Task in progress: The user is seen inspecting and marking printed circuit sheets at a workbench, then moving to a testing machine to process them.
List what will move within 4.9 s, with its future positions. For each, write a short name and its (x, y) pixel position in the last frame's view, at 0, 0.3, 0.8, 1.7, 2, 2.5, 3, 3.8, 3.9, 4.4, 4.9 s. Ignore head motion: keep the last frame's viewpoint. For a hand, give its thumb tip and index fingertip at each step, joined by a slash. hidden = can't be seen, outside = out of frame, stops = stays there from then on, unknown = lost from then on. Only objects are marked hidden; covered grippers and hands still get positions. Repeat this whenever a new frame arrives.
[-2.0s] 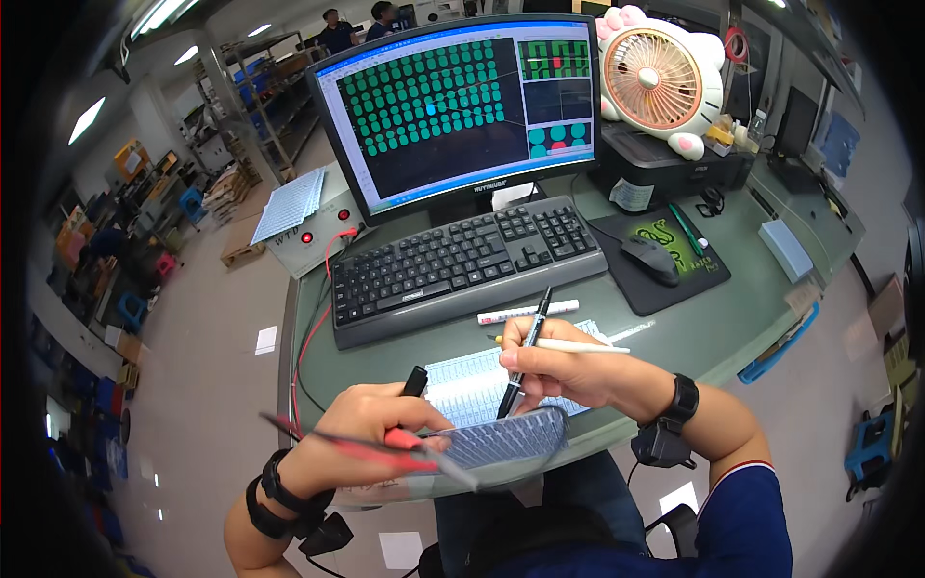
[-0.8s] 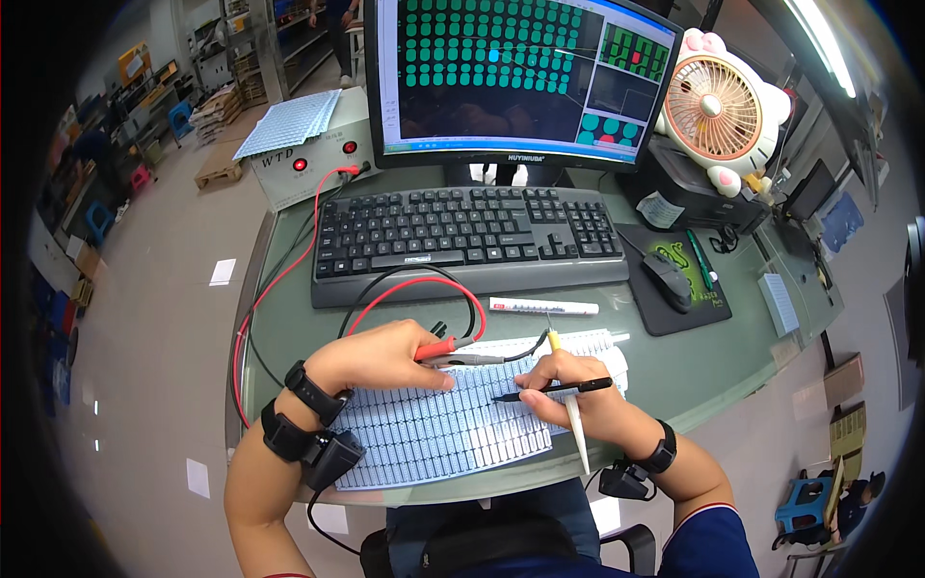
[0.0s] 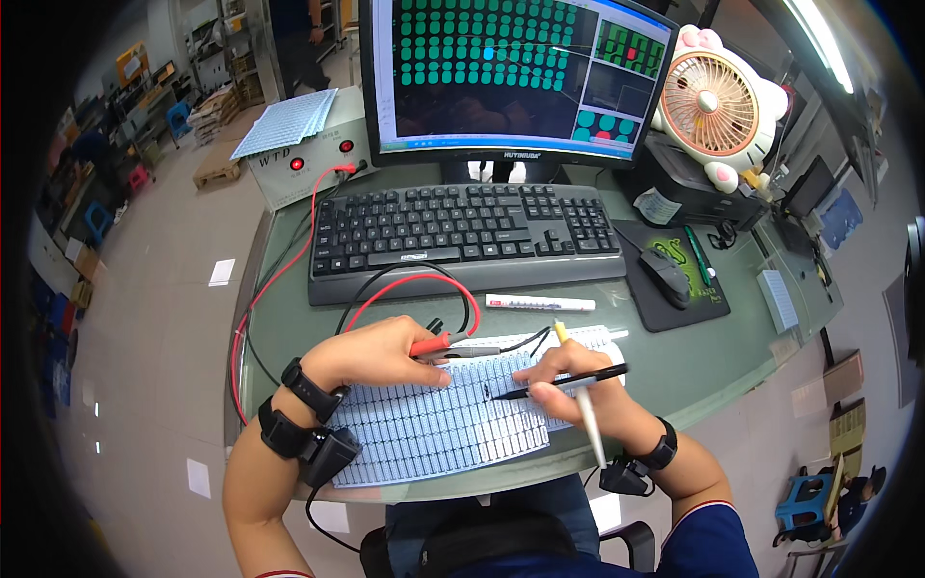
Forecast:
red and grey test probes: (441, 347) (376, 311) (556, 429) (465, 388) (469, 391) (476, 384) (503, 404) (515, 408) (516, 409) (516, 410) (468, 359)
black marker pen: (564, 383) (712, 368) (746, 347) (630, 344) (609, 345) (630, 344) (655, 321) stops
black marker cap: (434, 327) (473, 349) (547, 387) (518, 390) (521, 402) hidden hidden hidden hidden hidden hidden
white craft knife with yellow tip: (582, 393) (730, 375) (759, 366) (669, 370) (650, 373) (660, 382) (670, 410) (635, 424) (635, 424) (634, 421) (672, 368)
light blue circuit sheet: (438, 423) (416, 369) (536, 369) (521, 374) stops
left hand: (452, 386)/(413, 378) (401, 341)/(379, 337) (536, 391)/(545, 382) (490, 410)/(471, 456) (496, 425)/(469, 466) (512, 396)/(513, 444) (532, 417)/(549, 438) (541, 424)/(543, 436) (541, 423)/(545, 436) (539, 423)/(547, 435) (506, 358)/(532, 381)
right hand: (530, 395)/(542, 386) (719, 365)/(709, 353) (758, 336)/(747, 338) (633, 347)/(623, 339) (603, 352)/(600, 342) (623, 347)/(617, 343) (634, 391)/(623, 377) (599, 409)/(606, 401) (601, 411)/(607, 402) (602, 407)/(608, 400) (643, 337)/(638, 329)

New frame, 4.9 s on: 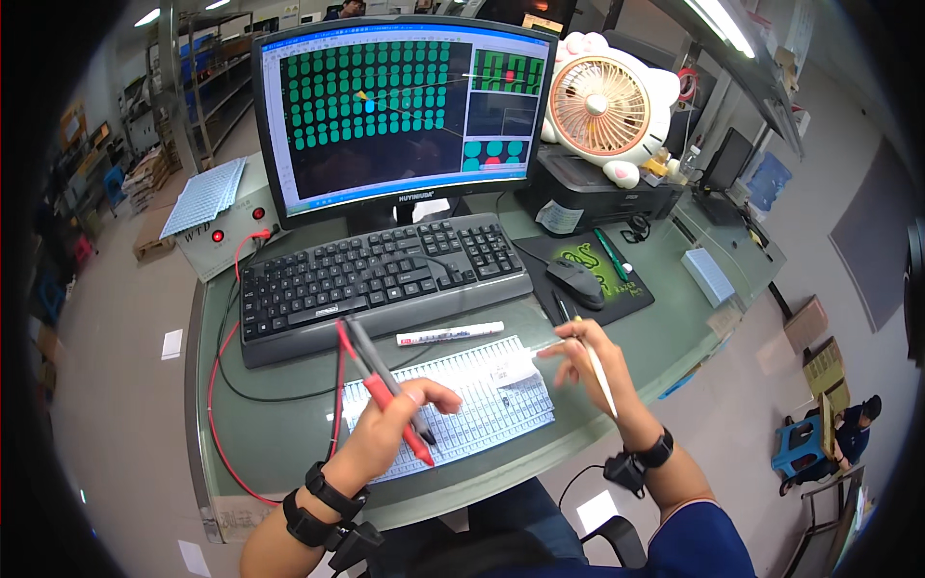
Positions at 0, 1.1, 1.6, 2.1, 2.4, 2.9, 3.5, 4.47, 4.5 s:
red and grey test probes: (387, 394) (323, 385) (328, 378) (332, 371) (335, 375) (334, 378) (337, 366) (300, 341) (301, 338)
white craft knife with yellow tip: (597, 368) (715, 340) (714, 314) (604, 297) (566, 271) (502, 259) (511, 252) (550, 275) (551, 275)
light blue circuit sheet: (451, 405) (670, 291) (668, 303) stops
left hand: (420, 389)/(453, 406) (330, 357)/(373, 381) (336, 348)/(380, 377) (340, 343)/(377, 363) (346, 348)/(380, 368) (348, 351)/(384, 369) (362, 345)/(389, 355) (320, 326)/(342, 332) (318, 326)/(343, 332)
right hand: (560, 345)/(555, 339) (725, 319)/(732, 318) (713, 288)/(716, 286) (573, 259)/(560, 254) (534, 237)/(524, 241) (482, 236)/(483, 237) (498, 230)/(503, 232) (538, 248)/(538, 245) (537, 248)/(538, 245)

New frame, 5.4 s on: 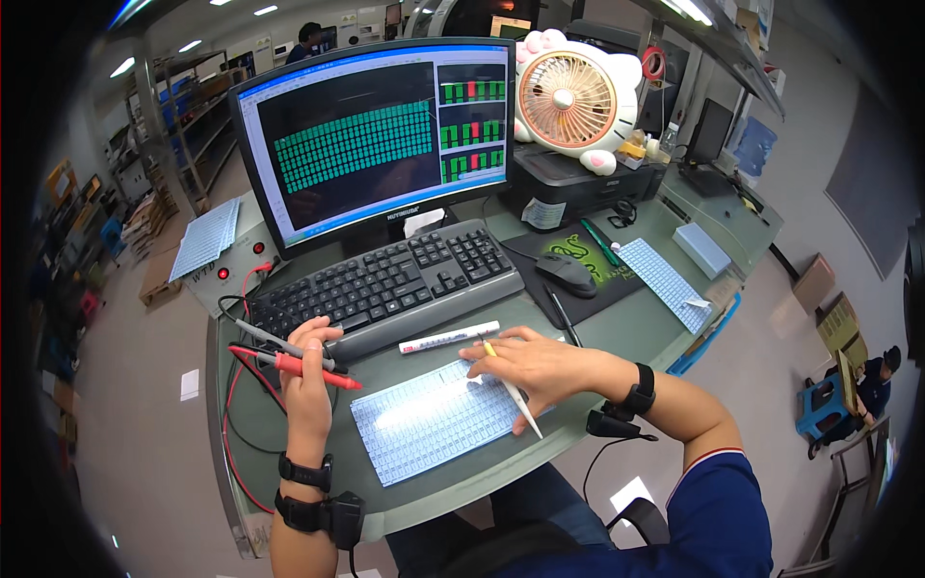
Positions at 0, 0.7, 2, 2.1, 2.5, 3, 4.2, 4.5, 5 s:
red and grey test probes: (296, 361) (270, 362) (281, 363) (280, 363) (281, 366) (286, 364) (305, 356) (305, 354) (303, 361)
white craft knife with yellow tip: (513, 390) (666, 311) (563, 288) (564, 288) (518, 253) (483, 253) (535, 259) (542, 264) (554, 261)
light blue circuit sheet: (448, 415) (600, 261) (662, 282) stops
left hand: (308, 340)/(336, 337) (267, 337)/(301, 329) (280, 339)/(316, 344) (279, 340)/(316, 345) (285, 341)/(319, 349) (291, 340)/(324, 348) (318, 340)/(343, 347) stops
right hand: (521, 431)/(478, 375) (641, 332)/(655, 274) (518, 260)/(517, 281) (518, 259)/(518, 280) (492, 233)/(494, 235) (463, 235)/(466, 234) (515, 240)/(519, 244) (521, 236)/(522, 236) (538, 234)/(537, 230)

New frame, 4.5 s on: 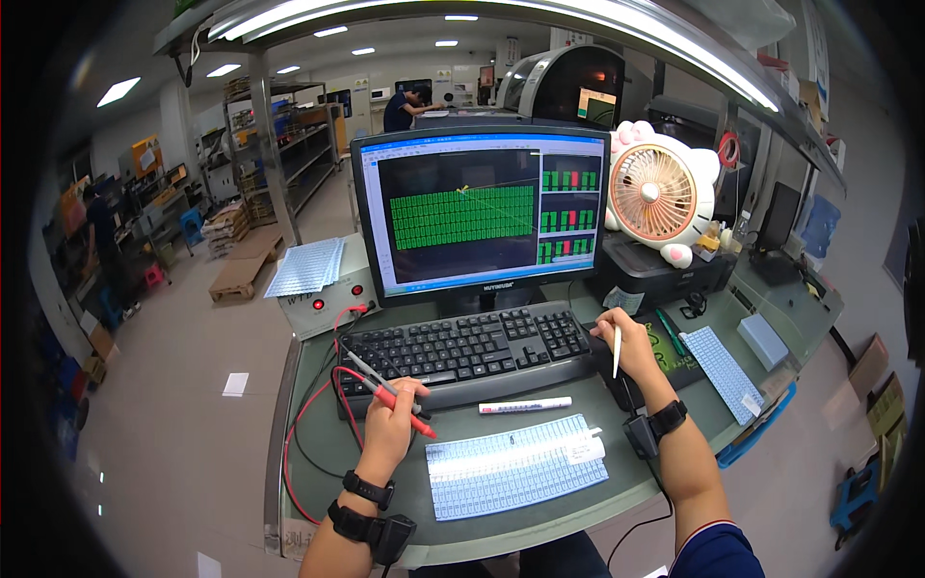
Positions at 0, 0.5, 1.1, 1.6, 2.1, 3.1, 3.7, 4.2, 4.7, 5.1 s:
red and grey test probes: (390, 396) (386, 401) (380, 399) (389, 407) (395, 412) stops
white craft knife with yellow tip: (617, 350) (628, 348) (641, 367) (641, 373) (641, 377) (642, 376) hidden hidden hidden (642, 375)
left hand: (406, 386)/(423, 394) (404, 390)/(422, 397) (399, 386)/(418, 398) (408, 396)/(429, 408) (419, 403)/(440, 414) stops
right hand: (602, 322)/(602, 322) (617, 322)/(617, 317) (623, 367)/(630, 339) (627, 371)/(628, 350) stops

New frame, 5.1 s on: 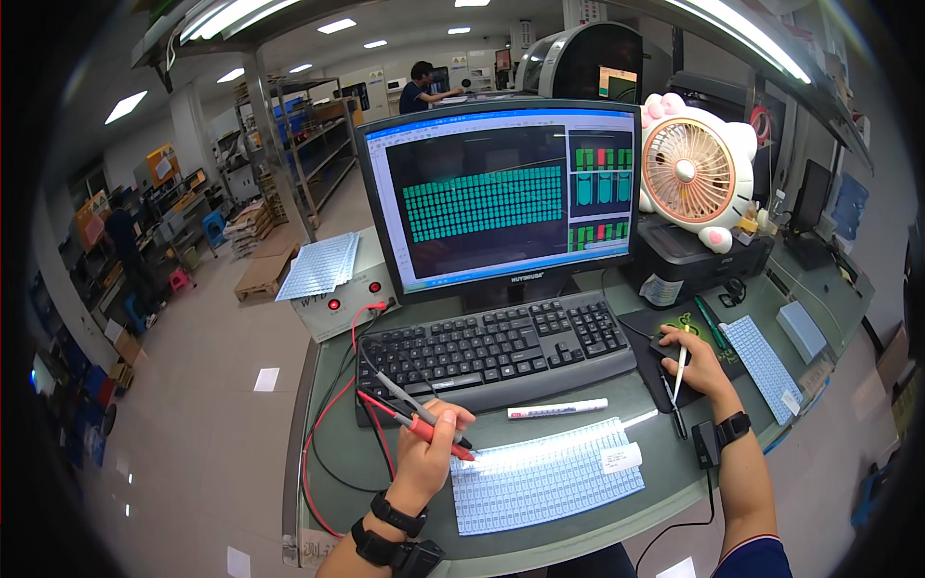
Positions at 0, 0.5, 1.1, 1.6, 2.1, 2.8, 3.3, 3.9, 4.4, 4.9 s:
red and grey test probes: (419, 423) (419, 423) (420, 423) (412, 407) (409, 419) (419, 420) (426, 420) (435, 420) (448, 426) (457, 426)
left hand: (446, 413)/(467, 422) (445, 413)/(466, 423) (445, 411)/(466, 422) (430, 392)/(451, 417) (448, 428)/(449, 426) (456, 429)/(455, 426) (463, 429)/(461, 427) (473, 431)/(471, 428) (485, 435)/(482, 430) (495, 435)/(492, 431)

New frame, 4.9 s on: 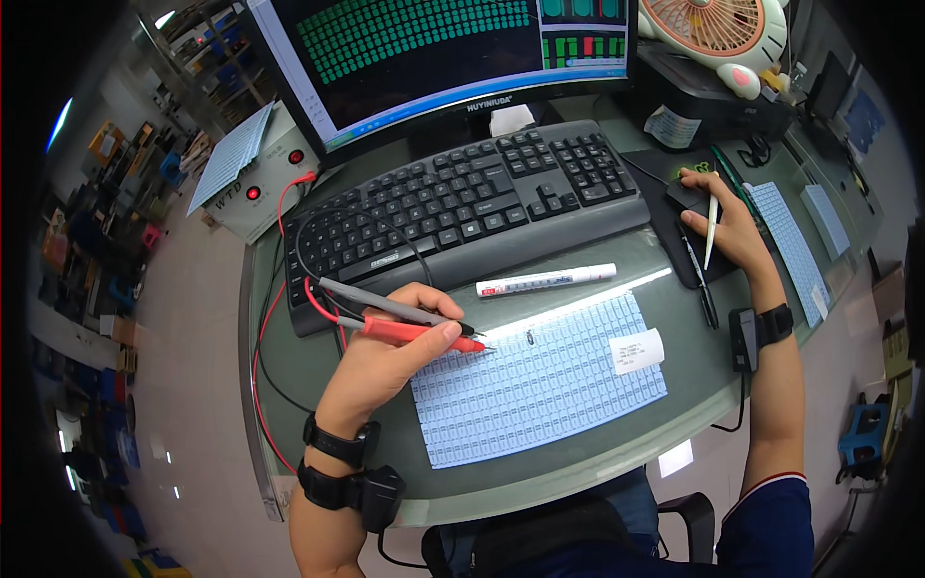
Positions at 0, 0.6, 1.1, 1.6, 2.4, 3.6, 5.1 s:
red and grey test probes: (405, 322) (427, 325) (320, 295) (301, 287) (301, 283) (298, 292) (297, 292)
white craft knife with yellow tip: (711, 228) (708, 228) (651, 367) (616, 369) (820, 277) (706, 228) (616, 165)
light blue circuit sheet: (539, 380) (539, 380) (539, 380) (530, 390) (796, 245) (807, 257) (807, 257)
left hand: (459, 330)/(456, 321) (481, 332)/(475, 320) (349, 269)/(354, 260) (327, 260)/(332, 251) (318, 255)/(325, 247) (318, 262)/(323, 252) (322, 262)/(330, 268)
right hand: (687, 219)/(690, 182) (685, 218)/(687, 180) (629, 412)/(604, 327) (611, 418)/(575, 347) (801, 281)/(826, 252) (660, 171)/(640, 187) (596, 139)/(603, 140)

